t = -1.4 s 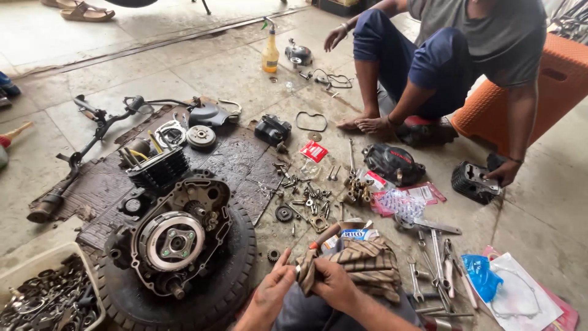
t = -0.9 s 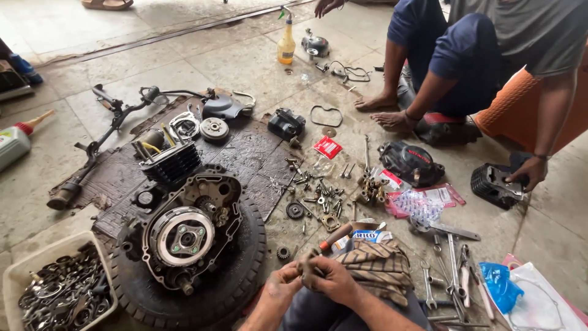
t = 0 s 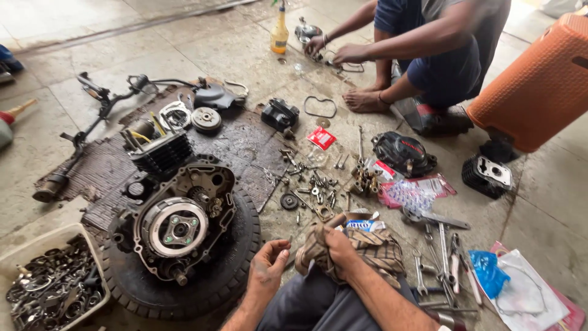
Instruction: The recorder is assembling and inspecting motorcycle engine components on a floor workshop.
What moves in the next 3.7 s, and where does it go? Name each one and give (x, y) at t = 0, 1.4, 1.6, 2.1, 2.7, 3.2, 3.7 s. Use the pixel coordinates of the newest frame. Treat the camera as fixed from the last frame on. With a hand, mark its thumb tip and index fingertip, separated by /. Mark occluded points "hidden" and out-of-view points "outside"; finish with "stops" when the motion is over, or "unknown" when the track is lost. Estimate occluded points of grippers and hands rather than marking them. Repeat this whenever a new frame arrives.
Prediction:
left hand: (286, 251)/(287, 243) (309, 258)/(303, 235) (307, 255)/(304, 235) (302, 255)/(300, 231) (308, 265)/(303, 252) (308, 264)/(300, 242) (307, 253)/(295, 233)
right hand: (317, 230)/(310, 233) (309, 237)/(305, 247) (312, 233)/(303, 243) (308, 243)/(304, 247) (306, 266)/(303, 262) (312, 246)/(307, 248) (312, 236)/(311, 247)

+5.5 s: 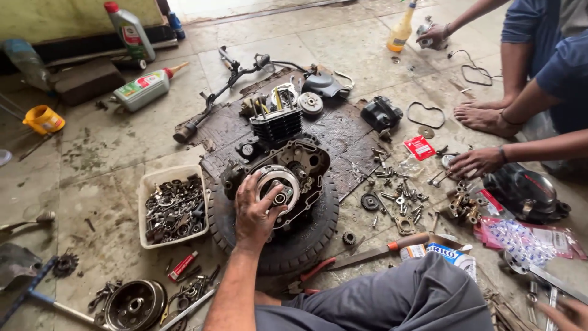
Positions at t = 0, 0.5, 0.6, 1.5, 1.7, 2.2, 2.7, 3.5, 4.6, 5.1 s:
round silver flanged cover: hidden hidden hidden (365, 229) (365, 229) (361, 244) (354, 222) stops
left hand: (287, 209)/(281, 187) (288, 206)/(279, 192) (288, 208)/(279, 193) (287, 209)/(259, 174) stops

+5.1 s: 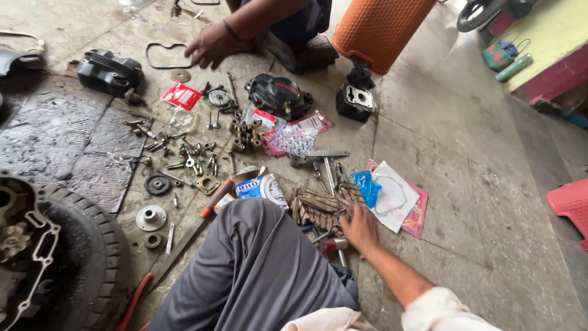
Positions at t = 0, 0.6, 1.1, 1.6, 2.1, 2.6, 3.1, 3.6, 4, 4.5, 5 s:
red-tipped mallet with metal handle: (333, 246) (329, 225) (179, 176) (33, 282) (34, 283) (42, 308) (37, 295) (26, 286) (48, 285) (38, 312) (34, 288)
right hand: (343, 218)/(352, 206) (349, 247)/(351, 247) (223, 205)/(207, 192) (70, 284)/(73, 277) (62, 288)/(69, 280) (71, 303)/(83, 290) (62, 297)/(78, 282) (66, 288)/(77, 278) (82, 283)/(89, 278) (70, 306)/(80, 295) (63, 293)/(79, 282)

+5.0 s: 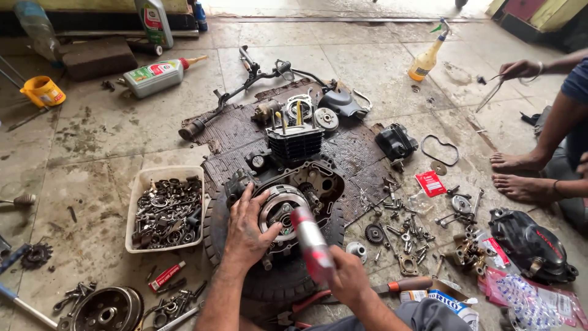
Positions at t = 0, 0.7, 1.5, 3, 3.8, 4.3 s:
red-tipped mallet with metal handle: (311, 241) (309, 246) (304, 237) (303, 251) outside hidden
left hand: (280, 226)/(265, 191) (268, 217)/(265, 190) (278, 227)/(264, 190) (275, 225)/(258, 191) (271, 229)/(254, 194) (268, 232)/(252, 196)
right hand: (323, 260)/(327, 260) (324, 266)/(329, 268) (317, 258)/(321, 258) (336, 271)/(351, 271) (433, 266)/(440, 268) (379, 206)/(385, 204)

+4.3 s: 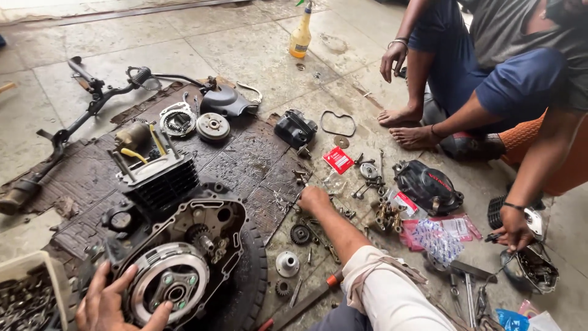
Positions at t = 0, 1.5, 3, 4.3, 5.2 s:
red-tipped mallet with metal handle: hidden outside outside (212, 319) outside
left hand: (168, 304)/(129, 272) (170, 293)/(135, 262) (179, 295)/(141, 262) (183, 300)/(142, 260) (154, 292)/(146, 258)
right hand: (299, 203)/(305, 198) outside outside (256, 312)/(265, 300) (247, 320)/(259, 306)

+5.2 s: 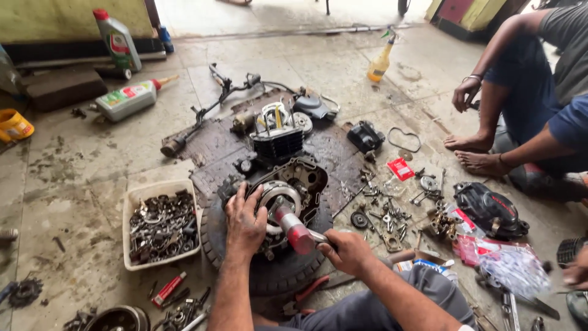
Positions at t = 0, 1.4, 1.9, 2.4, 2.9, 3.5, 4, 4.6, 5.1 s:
red-tipped mallet with metal handle: (293, 228) outside outside outside hidden hidden hidden hidden hidden
left hand: (263, 209)/(259, 187) (278, 219)/(257, 186) (272, 213)/(256, 187) (278, 219)/(258, 190) (276, 216)/(257, 191) (278, 217)/(259, 191) (267, 218)/(257, 192) (267, 222)/(259, 192) (278, 220)/(265, 188)
right hand: (320, 247)/(328, 243) outside unknown

